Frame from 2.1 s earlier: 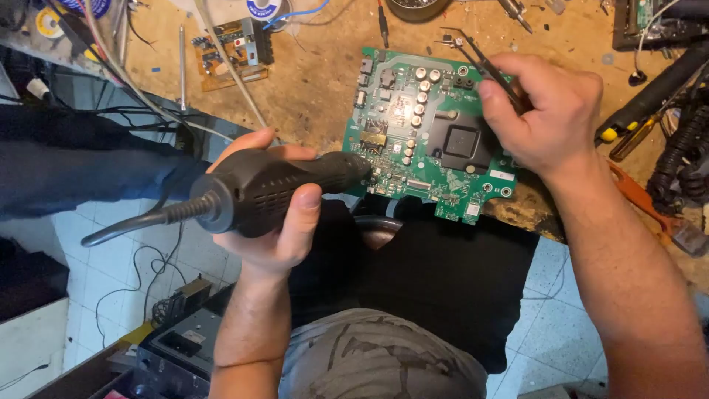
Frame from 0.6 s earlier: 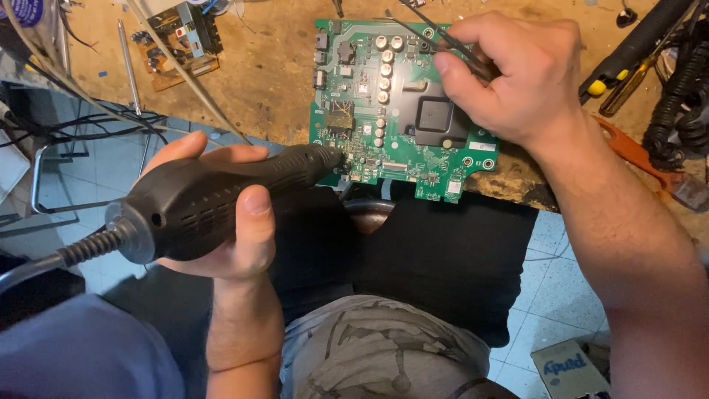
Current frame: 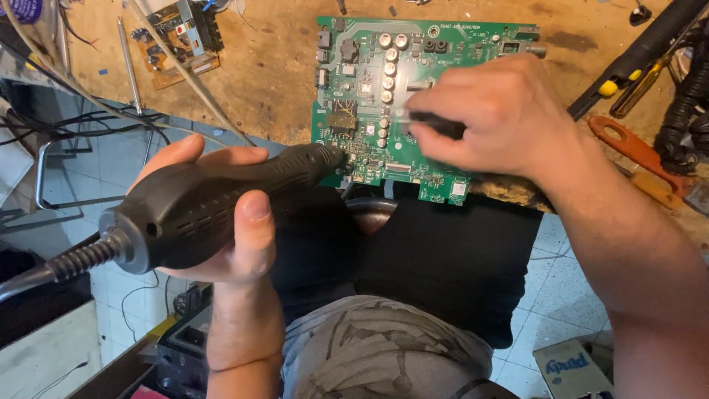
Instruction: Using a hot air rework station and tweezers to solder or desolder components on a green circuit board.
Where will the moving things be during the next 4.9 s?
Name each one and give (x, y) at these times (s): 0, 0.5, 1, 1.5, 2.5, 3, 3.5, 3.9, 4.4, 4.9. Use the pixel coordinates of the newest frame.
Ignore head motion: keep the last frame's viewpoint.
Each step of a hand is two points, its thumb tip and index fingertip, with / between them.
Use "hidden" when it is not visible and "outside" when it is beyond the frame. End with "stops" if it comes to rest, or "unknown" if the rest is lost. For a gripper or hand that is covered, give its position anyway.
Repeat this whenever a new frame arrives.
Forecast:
metal tweezers: (421, 117) (406, 152) (400, 155) (395, 157) stops
left hand: (254, 188)/(180, 162) (257, 196)/(180, 166) (253, 194)/(175, 165) (249, 195)/(174, 166) (247, 192)/(173, 166) (249, 192)/(175, 167) (253, 195)/(179, 166) (247, 195)/(176, 167) (249, 197)/(175, 171) (243, 197)/(165, 174)
right hand: (414, 115)/(412, 119) (402, 153)/(419, 145) (397, 157)/(423, 152) (394, 157)/(426, 157) (395, 154)/(425, 160) (396, 157)/(426, 158) (397, 159)/(416, 151) (396, 159)/(421, 155) (396, 156)/(430, 159) (394, 156)/(428, 158)

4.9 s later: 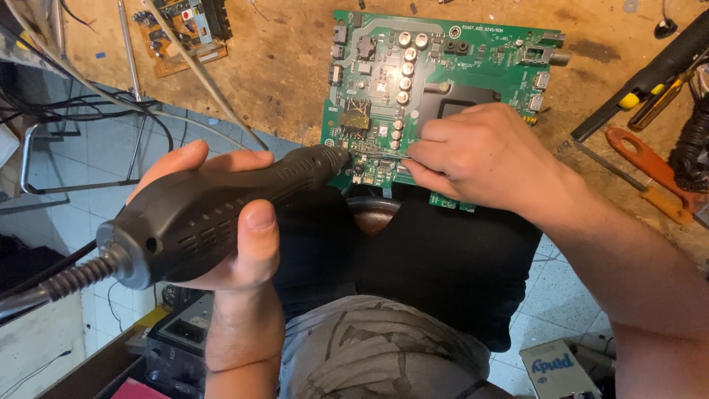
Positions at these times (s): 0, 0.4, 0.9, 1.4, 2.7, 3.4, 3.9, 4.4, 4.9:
metal tweezers: (404, 158) (405, 159) (408, 158) (418, 143) stops
left hand: (259, 200)/(177, 173) (262, 200)/(182, 171) (271, 197)/(195, 163) (270, 197)/(192, 164) (271, 197)/(191, 166) (271, 197)/(190, 167) (269, 196)/(188, 168) (272, 194)/(191, 163) (271, 198)/(193, 166)
right hand: (406, 158)/(440, 162) (407, 158)/(439, 162) (406, 161)/(430, 157) (417, 144)/(439, 142) stops

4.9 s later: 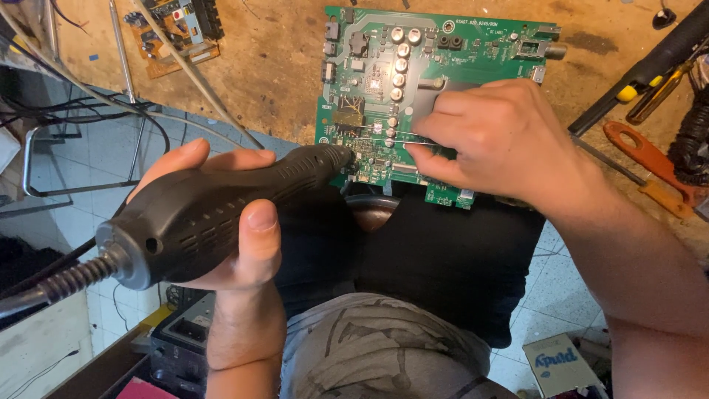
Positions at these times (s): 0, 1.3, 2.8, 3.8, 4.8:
metal tweezers: (411, 140) (411, 140) (411, 147) (410, 154) (402, 154)
left hand: (260, 199)/(180, 169) (258, 201)/(176, 173) (260, 198)/(176, 167) (255, 200)/(168, 177) (252, 198)/(171, 175)
right hand: (411, 140)/(432, 137) (410, 139)/(431, 140) (410, 144)/(434, 145) (409, 153)/(433, 149) (400, 158)/(427, 152)

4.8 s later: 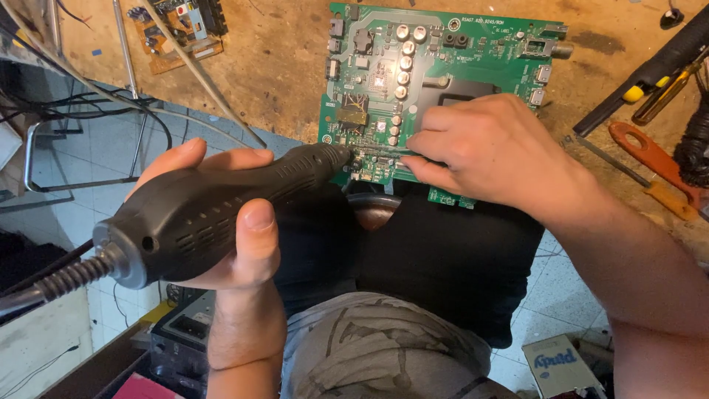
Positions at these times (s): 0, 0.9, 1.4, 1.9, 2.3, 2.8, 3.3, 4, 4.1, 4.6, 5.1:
left hand: (258, 196)/(177, 171) (257, 194)/(172, 169) (259, 195)/(176, 164) (264, 188)/(182, 157) (262, 189)/(182, 159) (264, 194)/(184, 161) (257, 196)/(172, 171) (257, 194)/(171, 168) (261, 193)/(176, 165) (258, 194)/(176, 170) (251, 196)/(170, 169)
right hand: (404, 158)/(431, 151) (406, 155)/(441, 158) (406, 153)/(443, 160) (405, 154)/(442, 159) (413, 151)/(428, 143) (413, 146)/(432, 140) (409, 156)/(437, 149) stops

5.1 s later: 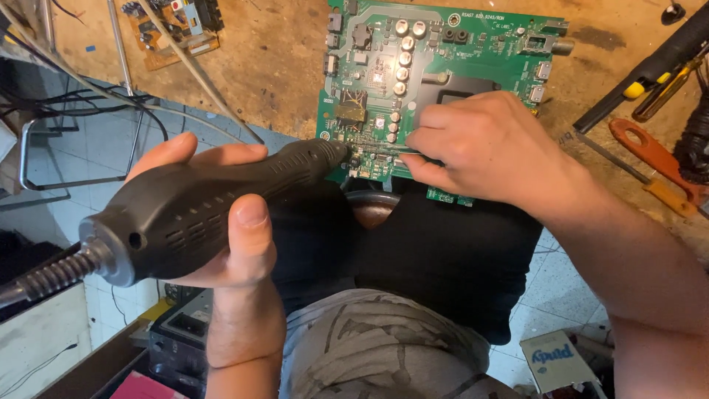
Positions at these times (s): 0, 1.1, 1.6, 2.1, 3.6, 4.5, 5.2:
black hot air gun: (211, 205) (185, 224) (158, 237) (150, 243) (173, 201) (186, 155) (181, 166)
metal tweezers: (404, 150) (452, 88) outside outside (643, 148) (598, 139) (608, 127)
left hand: (249, 193)/(165, 166) (202, 218)/(120, 190) (162, 221)/(114, 204) (156, 227)/(108, 206) (225, 188)/(144, 143) (238, 160)/(185, 124) (240, 173)/(188, 87)
right hand: (405, 153)/(436, 151) (445, 80)/(454, 96) outside/(535, 7) outside/(521, 5) (633, 175)/(645, 161) (589, 164)/(596, 151) (592, 148)/(604, 143)

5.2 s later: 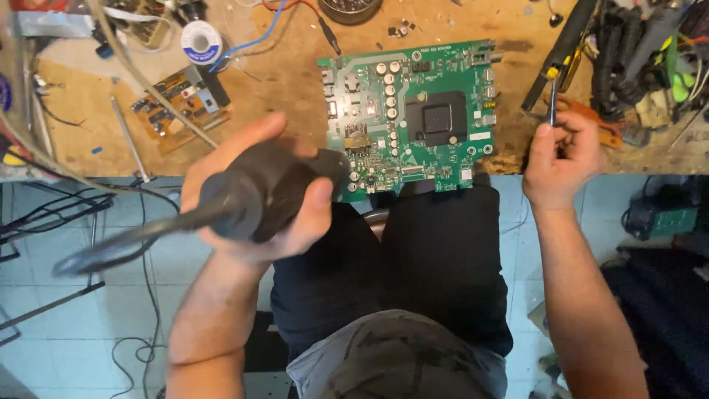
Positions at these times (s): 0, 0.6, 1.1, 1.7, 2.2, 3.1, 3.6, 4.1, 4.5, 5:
black hot air gun: (277, 186) (276, 196) (286, 189) (275, 198) (277, 180) (269, 192) (250, 203) (257, 202) (247, 206) (252, 199)
metal tweezers: (553, 109) (558, 114) (478, 182) (421, 112) (501, 185) (408, 133) (368, 103) (365, 117) stops
left hand: (327, 182)/(277, 120) (326, 188)/(263, 133) (337, 179)/(263, 142) (325, 187)/(251, 151) (325, 165)/(271, 128) (318, 179)/(256, 140) (289, 184)/(211, 159) (283, 186)/(208, 170) (268, 189)/(198, 177) (273, 182)/(198, 168)
right hand: (547, 126)/(553, 121) (549, 132)/(554, 129) (478, 189)/(484, 183) (425, 117)/(418, 104) (507, 199)/(512, 182) (415, 140)/(412, 127) (376, 98)/(368, 88) (375, 113)/(368, 104) stops

